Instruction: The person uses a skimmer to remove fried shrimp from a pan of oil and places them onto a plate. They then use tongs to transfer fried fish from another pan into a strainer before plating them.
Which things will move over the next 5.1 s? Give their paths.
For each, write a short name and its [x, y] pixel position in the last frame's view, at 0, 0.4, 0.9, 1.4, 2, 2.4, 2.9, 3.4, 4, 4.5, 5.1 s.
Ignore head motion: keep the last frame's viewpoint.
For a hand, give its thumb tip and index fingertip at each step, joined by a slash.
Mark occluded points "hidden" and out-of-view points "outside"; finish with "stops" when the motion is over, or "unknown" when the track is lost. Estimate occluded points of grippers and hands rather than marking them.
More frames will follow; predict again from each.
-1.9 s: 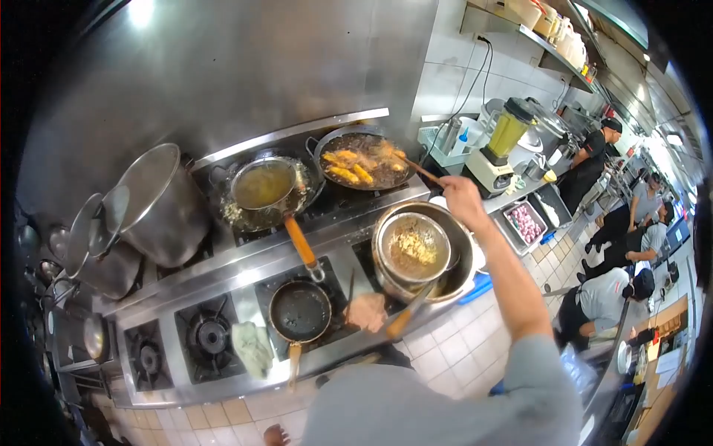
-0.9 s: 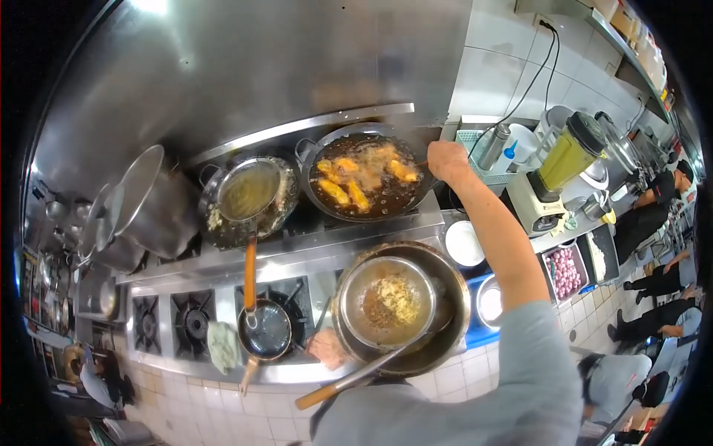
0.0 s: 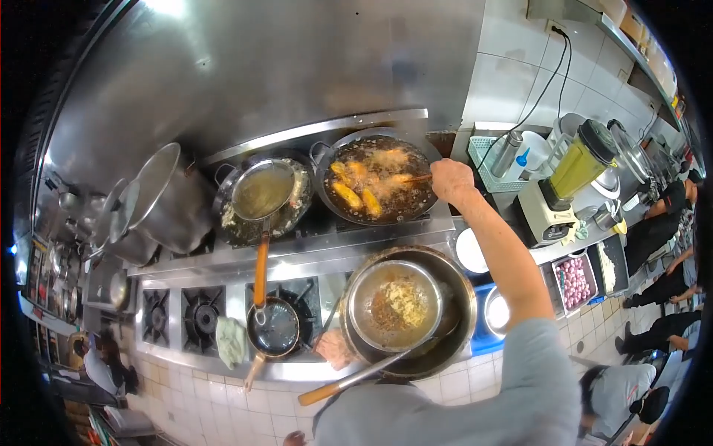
wooden tongs: [419, 178] [418, 155] [411, 160] [414, 155] [410, 159] [410, 155] [387, 163] [391, 184] [374, 194] [382, 198] [375, 189]
left hand: [301, 435]/[299, 434] [300, 435]/[300, 433] [302, 443]/[302, 442] [303, 443]/[305, 443] outside/[300, 445] outside/[300, 445] outside outside [300, 445]/[300, 442] outside outside/[301, 445]
right hand: [441, 180]/[440, 177] [436, 165]/[435, 162] [429, 166]/[427, 164] [431, 165]/[430, 163] [430, 164]/[431, 162] [431, 164]/[431, 163] [412, 171]/[411, 169] [413, 184]/[412, 182] [400, 197]/[399, 193] [402, 204]/[401, 200] [397, 193]/[399, 191]

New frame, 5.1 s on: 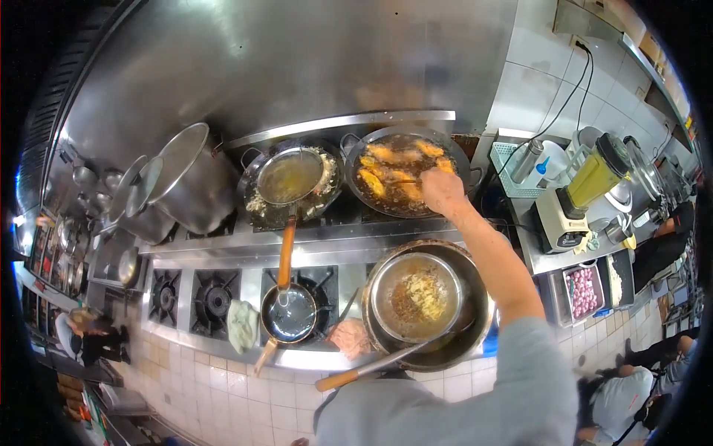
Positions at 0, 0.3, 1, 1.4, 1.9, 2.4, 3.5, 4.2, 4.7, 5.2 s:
wooden tongs: [407, 182] [390, 167] [402, 182] [407, 190] [408, 180] [415, 183] [418, 183] [424, 196] [451, 180] [446, 185]
right hand: [428, 188]/[430, 185] [408, 181]/[407, 178] [418, 187]/[418, 184] [423, 191]/[424, 189] [427, 187]/[427, 183] [432, 193]/[432, 191] [432, 199]/[435, 198] [451, 205]/[447, 204] [470, 187]/[470, 184] [465, 191]/[465, 191]

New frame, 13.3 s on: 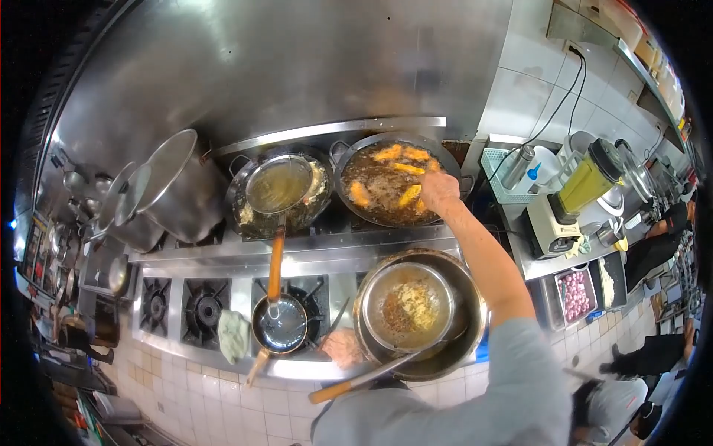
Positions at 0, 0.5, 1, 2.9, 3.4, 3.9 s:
wooden tongs: [423, 178] [435, 160] [446, 141] hidden hidden [460, 271]

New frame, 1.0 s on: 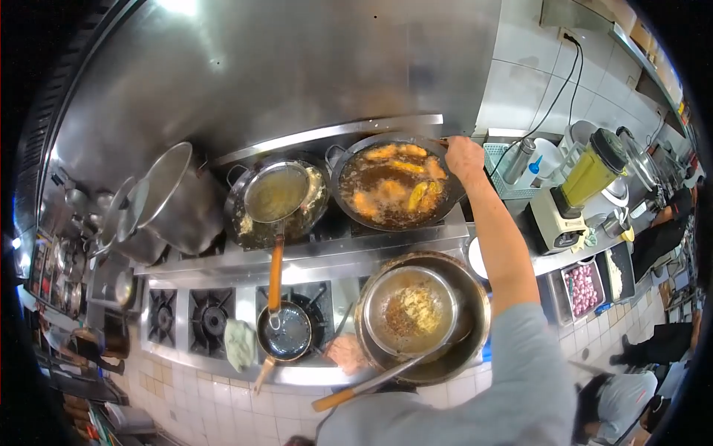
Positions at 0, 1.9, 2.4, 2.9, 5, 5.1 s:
wooden tongs: [442, 139] hidden hidden [461, 274] hidden hidden

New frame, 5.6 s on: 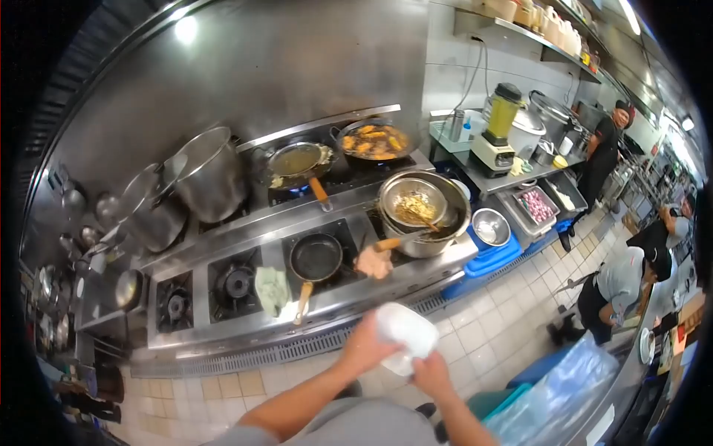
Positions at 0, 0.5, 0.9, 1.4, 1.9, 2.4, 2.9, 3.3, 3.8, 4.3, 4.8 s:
white square plate: [405, 337] [308, 268] [316, 217] [302, 217] [256, 264] [248, 281] [220, 272] [226, 275] [203, 279] [204, 270] [190, 270]
mesh skimmer with orange wooden handle: [304, 171] [304, 171] [304, 171] [304, 171] [303, 165] [306, 141] [318, 139] [307, 151] [300, 168] [298, 167] [406, 156]
left hand: [405, 347]/[381, 312] [272, 252]/[275, 256] [301, 230]/[293, 224] [287, 232]/[286, 214] [245, 279]/[244, 272] [241, 292]/[247, 290] [214, 285]/[220, 284] [218, 286]/[224, 285] [199, 294]/[204, 289] [198, 294]/[202, 291] [187, 283]/[188, 279]
right hand: [417, 361]/[411, 356] [332, 282]/[329, 278] [342, 221]/[337, 219] [326, 207]/[316, 197] [310, 175]/[311, 180] [322, 156]/[322, 152] [326, 164]/[327, 155] [308, 179]/[310, 168] [295, 201]/[298, 194] [286, 188]/[287, 190] [400, 223]/[409, 207]

